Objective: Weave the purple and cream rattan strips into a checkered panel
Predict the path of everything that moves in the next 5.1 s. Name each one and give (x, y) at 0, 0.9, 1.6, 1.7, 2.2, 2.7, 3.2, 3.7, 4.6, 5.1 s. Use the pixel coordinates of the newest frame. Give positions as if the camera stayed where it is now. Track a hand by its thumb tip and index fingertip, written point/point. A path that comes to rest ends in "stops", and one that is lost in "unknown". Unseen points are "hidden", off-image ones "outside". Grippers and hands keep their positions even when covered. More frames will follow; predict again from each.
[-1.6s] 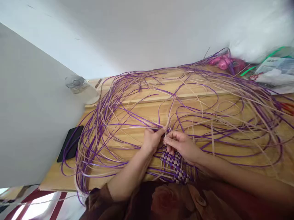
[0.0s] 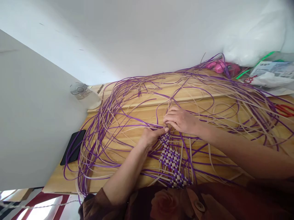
cream rattan strip: (168, 122) (168, 128) (158, 123) (157, 124) (167, 121) (165, 120) (164, 125) (163, 127) (163, 129) (165, 131)
left hand: (170, 128)/(167, 128) (166, 128)/(165, 128) (167, 129)/(164, 126) (167, 129)/(164, 125) (166, 128)/(164, 126) (166, 128)/(164, 127) (165, 128)/(164, 127) (164, 127)/(162, 127) (164, 128)/(159, 130) (163, 128)/(160, 130)
right hand: (168, 122)/(166, 124) (165, 128)/(165, 132) (167, 120)/(157, 123) (165, 122)/(156, 128) (172, 120)/(168, 124) (168, 120)/(167, 122) (166, 125)/(167, 129) (163, 130)/(164, 131) (161, 133)/(166, 134) (166, 134)/(164, 131)

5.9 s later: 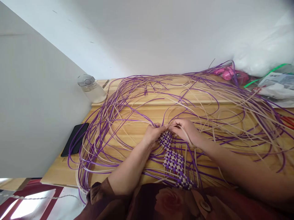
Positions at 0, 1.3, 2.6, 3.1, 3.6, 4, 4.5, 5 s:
cream rattan strip: (177, 126) (172, 123) hidden hidden hidden (159, 123) stops
right hand: (167, 128)/(171, 130) (170, 126)/(170, 124) unknown

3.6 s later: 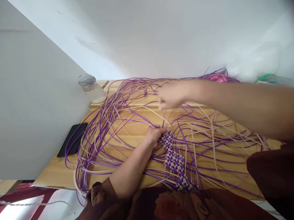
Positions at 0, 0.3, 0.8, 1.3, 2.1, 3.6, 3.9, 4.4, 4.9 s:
cream rattan strip: hidden (159, 124) (158, 126) (157, 125) (167, 131) (168, 134) (170, 126) (169, 125) (173, 108)

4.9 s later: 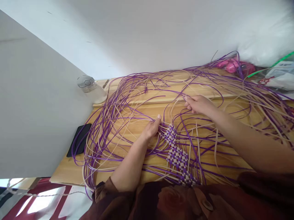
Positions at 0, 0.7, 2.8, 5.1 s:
purple and cream checkered woven panel: (177, 157) (180, 163) (178, 153) (177, 152)
left hand: (162, 116)/(167, 128) (168, 141)/(167, 134) (166, 132)/(163, 129) (163, 131)/(161, 131)
right hand: (183, 98)/(185, 107) (171, 138)/(167, 123) (159, 125)/(161, 126) unknown

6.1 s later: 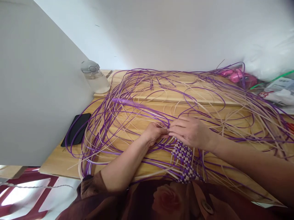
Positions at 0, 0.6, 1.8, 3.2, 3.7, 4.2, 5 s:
purple and cream checkered woven panel: (183, 153) (182, 153) (183, 159) (182, 153) stops
purple rattan strip: (163, 119) (168, 120) (166, 126) (165, 118) (183, 123) (216, 107) (191, 110)
right hand: (173, 131)/(169, 128) (177, 121)/(173, 123) (169, 137)/(168, 123) (167, 120)/(167, 120) (184, 126)/(190, 131) (247, 87)/(258, 76) unknown

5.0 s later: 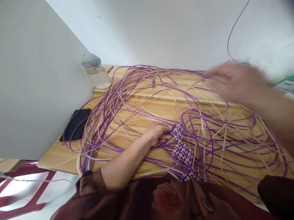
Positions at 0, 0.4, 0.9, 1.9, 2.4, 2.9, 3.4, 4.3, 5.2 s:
purple and cream checkered woven panel: (182, 153) (183, 154) (182, 154) (185, 164) (184, 154) stops
purple rattan strip: (195, 110) (175, 125) (177, 128) (173, 131) (186, 127) (180, 130) (173, 132) (174, 127) hidden
left hand: (175, 128)/(175, 127) (174, 127)/(172, 127) (177, 129)/(172, 128) (180, 130)/(174, 134) (180, 130)/(176, 131) (179, 131)/(171, 133) (179, 133)/(173, 134) (181, 133)/(173, 131) (176, 132)/(171, 132)

